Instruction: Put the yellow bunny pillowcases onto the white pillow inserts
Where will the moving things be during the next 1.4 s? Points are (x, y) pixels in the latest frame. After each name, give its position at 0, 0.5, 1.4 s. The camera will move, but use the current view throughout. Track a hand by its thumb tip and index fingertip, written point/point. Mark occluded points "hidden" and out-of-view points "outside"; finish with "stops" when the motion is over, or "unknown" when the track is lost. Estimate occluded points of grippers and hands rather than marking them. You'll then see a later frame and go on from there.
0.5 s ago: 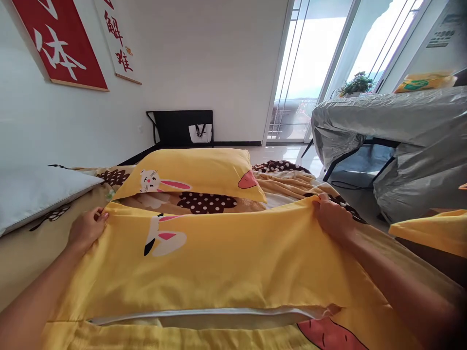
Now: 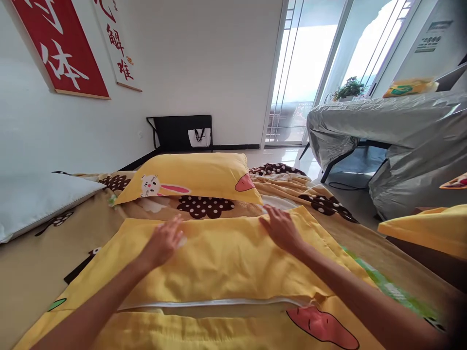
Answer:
left hand: (181, 232)/(184, 222) (129, 245)/(131, 235) (169, 257)/(170, 243)
right hand: (262, 219)/(263, 209) (291, 233)/(287, 219) (217, 265)/(219, 245)

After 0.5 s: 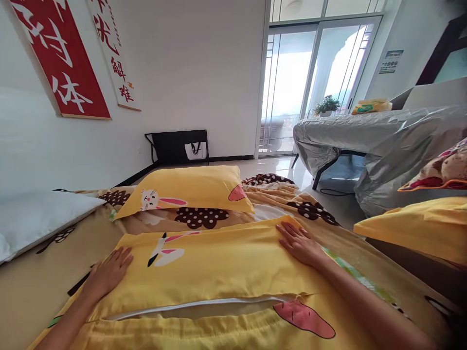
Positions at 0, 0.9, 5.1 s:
left hand: (129, 256)/(130, 247) (167, 266)/(168, 252) outside
right hand: (279, 237)/(276, 224) (212, 269)/(213, 252) outside/(303, 334)

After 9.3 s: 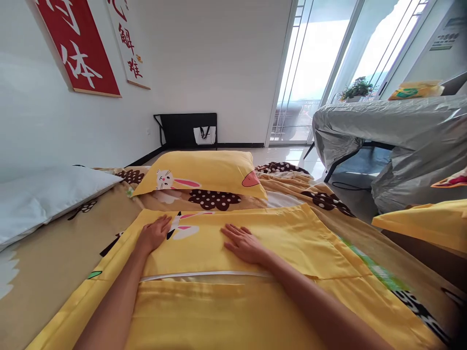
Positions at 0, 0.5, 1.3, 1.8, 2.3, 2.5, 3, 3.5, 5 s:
empty yellow bunny pillowcase: (219, 282) (219, 282) (219, 282) (219, 282) (228, 275) (229, 275) (226, 278) (226, 278) (230, 277)
left hand: (168, 225)/(170, 218) (161, 222)/(158, 215) (244, 277)/(246, 246) (229, 281)/(235, 252) (225, 254)/(222, 237) (223, 249)/(222, 238) (226, 265)/(229, 271) (227, 269)/(230, 258) (226, 261)/(229, 258)
right hand: (226, 242)/(222, 228) (311, 232)/(311, 218) (252, 255)/(246, 236) (238, 310)/(225, 291) (235, 348)/(218, 321) outside/(215, 348) outside outside unknown

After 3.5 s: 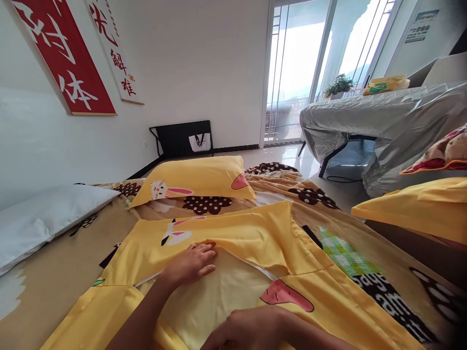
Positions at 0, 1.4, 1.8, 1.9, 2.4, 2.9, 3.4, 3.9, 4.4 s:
white pillow insert: (47, 216) (47, 216) (47, 216) (47, 216) (47, 216) (47, 216) (47, 216) outside outside
left hand: (215, 268)/(219, 258) (213, 260)/(218, 258) (196, 264)/(203, 263) (193, 267)/(203, 266) (197, 272)/(202, 271) (6, 294)/(15, 286) unknown

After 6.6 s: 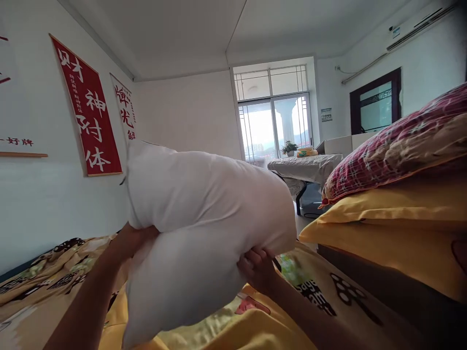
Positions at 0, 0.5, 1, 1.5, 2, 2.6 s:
white pillow insert: (204, 231) (211, 256) (223, 251) (234, 235) (256, 229) (244, 228)
left hand: (163, 222)/(160, 214) (174, 243)/(177, 241) (183, 262)/(163, 227) (189, 243)/(182, 234) (188, 234)/(186, 229) (180, 255)/(179, 256)
right hand: (241, 264)/(234, 262) (197, 218)/(190, 177) (183, 217)/(191, 206) (190, 219)/(197, 210) (214, 246)/(202, 241) (206, 231)/(200, 230)

